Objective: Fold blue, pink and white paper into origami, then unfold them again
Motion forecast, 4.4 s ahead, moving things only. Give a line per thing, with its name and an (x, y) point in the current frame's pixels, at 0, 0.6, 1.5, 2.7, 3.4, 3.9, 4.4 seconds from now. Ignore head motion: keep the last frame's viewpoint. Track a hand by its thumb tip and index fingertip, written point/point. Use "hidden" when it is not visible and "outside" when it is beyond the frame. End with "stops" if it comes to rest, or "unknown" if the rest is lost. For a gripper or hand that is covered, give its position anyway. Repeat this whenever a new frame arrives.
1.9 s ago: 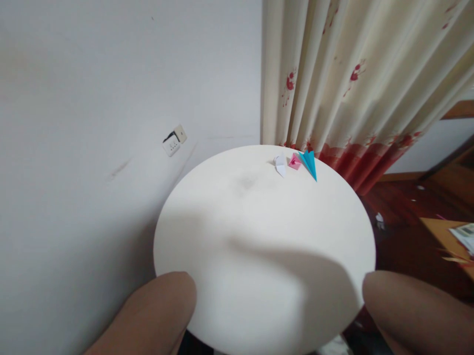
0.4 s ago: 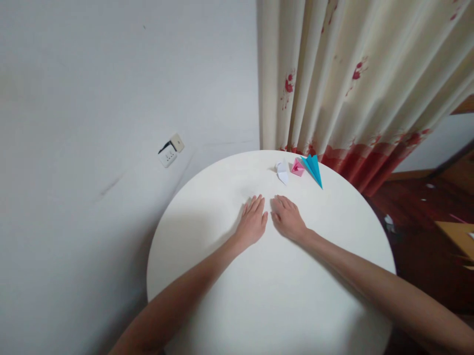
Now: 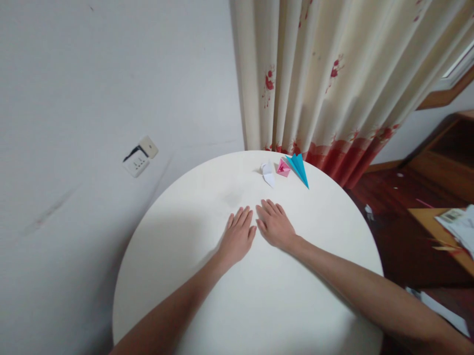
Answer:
white origami paper: (267, 174) (267, 174) (242, 198) (255, 258) (250, 251) (251, 249) (245, 238)
left hand: (254, 227)/(254, 212) (253, 227)/(255, 214) (230, 207)/(221, 193) (236, 221)/(238, 228) (239, 223)/(237, 226) (237, 221)/(241, 217) (245, 229)/(245, 229)
right hand: (259, 220)/(256, 206) (266, 206)/(263, 197) (249, 190)/(249, 192) (244, 234)/(249, 249) (246, 232)/(253, 244) (248, 227)/(255, 240) (246, 231)/(248, 223)

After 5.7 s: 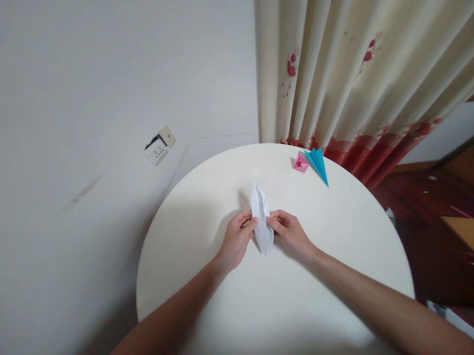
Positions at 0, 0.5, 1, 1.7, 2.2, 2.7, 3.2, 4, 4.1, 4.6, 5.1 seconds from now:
white origami paper: (261, 220) (263, 220) (262, 223) (267, 217) (264, 219) (261, 221) (260, 222) (258, 222) (260, 220) (260, 211) (251, 202)
left hand: (261, 220)/(260, 217) (258, 220)/(254, 213) (255, 219)/(252, 219) (259, 226)/(265, 214) (261, 227)/(264, 211) (256, 222)/(257, 209) (256, 223)/(260, 216) (250, 217)/(257, 216) (248, 216)/(254, 218) (239, 210)/(236, 225) (232, 205)/(230, 218)
right hand: (267, 218)/(269, 223) (267, 222)/(274, 230) (268, 224)/(277, 232) (267, 224)/(274, 233) (265, 226)/(269, 235) (270, 224)/(267, 211) (270, 227)/(270, 230) (268, 230)/(266, 228) (265, 231)/(263, 225) (288, 213)/(285, 206) (278, 210)/(285, 189)

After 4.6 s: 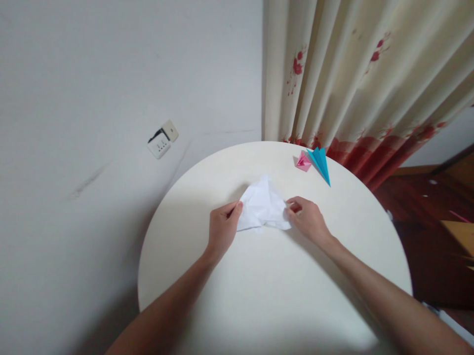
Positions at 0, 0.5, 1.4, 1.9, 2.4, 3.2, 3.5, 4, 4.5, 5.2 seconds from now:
white origami paper: (262, 207) (253, 197) (272, 208) (266, 212) (266, 209) (271, 213) (275, 212) (271, 210) (268, 203) (254, 208)
left hand: (241, 204)/(238, 219) (234, 200)/(232, 212) (271, 226)/(248, 195) (258, 215)/(263, 206) (253, 216)/(261, 218) (258, 219)/(267, 217) (265, 225)/(274, 205) (256, 219)/(267, 199) (252, 212)/(256, 195) (240, 206)/(242, 191)
right hand: (290, 210)/(287, 203) (281, 206)/(288, 186) (273, 219)/(276, 227) (268, 223)/(268, 231) (281, 214)/(287, 207) (277, 215)/(287, 217) (283, 211)/(291, 214) (279, 213)/(280, 214) (273, 220)/(271, 221) (273, 223)/(265, 225)

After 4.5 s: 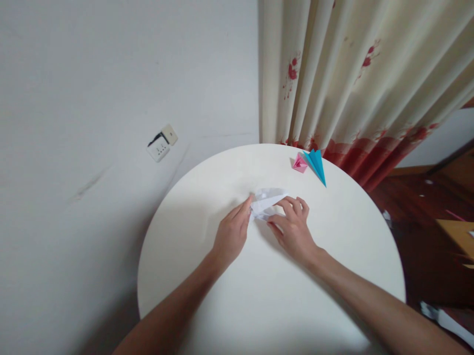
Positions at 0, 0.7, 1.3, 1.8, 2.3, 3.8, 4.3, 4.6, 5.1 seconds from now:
white origami paper: (264, 204) (247, 211) (260, 212) (267, 239) (265, 244) (264, 215) (264, 225) (261, 224) (266, 229)
left hand: (249, 213)/(253, 196) (238, 207)/(239, 193) (261, 222)/(263, 222) (265, 227)/(269, 221) (264, 229)/(272, 220) (246, 206)/(249, 204) (248, 212)/(248, 199) (261, 226)/(263, 209) (253, 218)/(258, 201)
right hand: (270, 221)/(267, 222) (269, 223)/(262, 226) (267, 224)/(270, 224) (267, 226)/(263, 232) (265, 230)/(263, 239) (290, 197)/(291, 201) (286, 208)/(284, 201) (269, 222)/(264, 206) (267, 223)/(270, 205)

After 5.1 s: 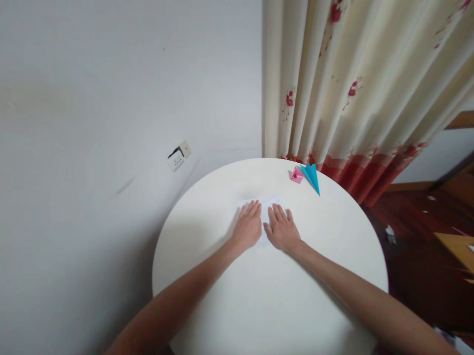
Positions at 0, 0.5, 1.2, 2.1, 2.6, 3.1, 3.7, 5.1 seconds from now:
white origami paper: (264, 222) (262, 220) (205, 198) stops
pink origami paper: (297, 176) (297, 176) (297, 176) (295, 174) (257, 208) (258, 220) (251, 205) (254, 218)
left hand: (255, 219)/(259, 205) (259, 223)/(261, 209) (202, 199)/(205, 191) (218, 198)/(220, 188) (255, 208)/(256, 206) (256, 214)/(258, 217) (243, 201)/(242, 205) (247, 208)/(249, 206)
right hand: (267, 225)/(270, 209) (279, 235)/(284, 217) (310, 191)/(311, 184) (298, 182)/(297, 180) (258, 223)/(258, 227) (265, 225)/(264, 229) (272, 219)/(265, 220) (257, 220)/(264, 232)

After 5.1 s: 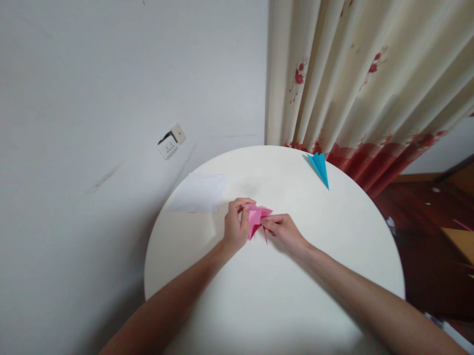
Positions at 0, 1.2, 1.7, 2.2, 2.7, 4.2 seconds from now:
pink origami paper: (256, 218) (265, 212) (264, 218) (258, 211) (263, 223) (287, 215)
left hand: (248, 207)/(250, 204) (263, 220)/(267, 219) (266, 220)/(267, 219) (251, 203)/(250, 209) (257, 212)/(261, 211) (287, 243)/(278, 228)
right hand: (260, 221)/(267, 234) (271, 223)/(278, 229) (271, 225)/(276, 232) (272, 216)/(278, 220) (272, 217)/(269, 202) (288, 203)/(292, 215)

